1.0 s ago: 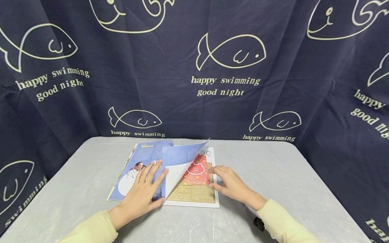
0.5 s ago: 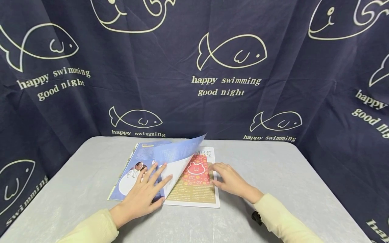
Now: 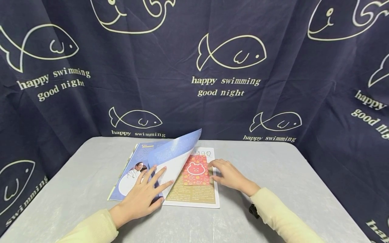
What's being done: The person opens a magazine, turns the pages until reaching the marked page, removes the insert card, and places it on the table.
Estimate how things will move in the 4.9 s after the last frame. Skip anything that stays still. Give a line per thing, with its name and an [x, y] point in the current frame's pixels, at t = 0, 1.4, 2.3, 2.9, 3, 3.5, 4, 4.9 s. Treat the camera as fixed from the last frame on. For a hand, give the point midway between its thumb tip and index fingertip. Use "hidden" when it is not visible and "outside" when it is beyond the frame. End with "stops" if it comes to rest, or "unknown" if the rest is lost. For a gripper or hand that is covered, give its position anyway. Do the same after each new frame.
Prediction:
blue and white magazine page: [173, 158] [156, 164] [146, 168] stops
right hand: [213, 173] [209, 162] [206, 163] stops

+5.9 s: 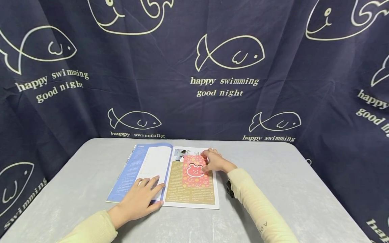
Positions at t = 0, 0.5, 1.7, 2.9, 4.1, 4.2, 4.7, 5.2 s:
red card with bear design: [196, 171] [196, 170] [196, 171] [199, 167] [220, 168] [223, 167] [230, 168] [231, 170]
right hand: [205, 164] [205, 163] [205, 161] [210, 157] [231, 158] [233, 158] [241, 159] [242, 161]

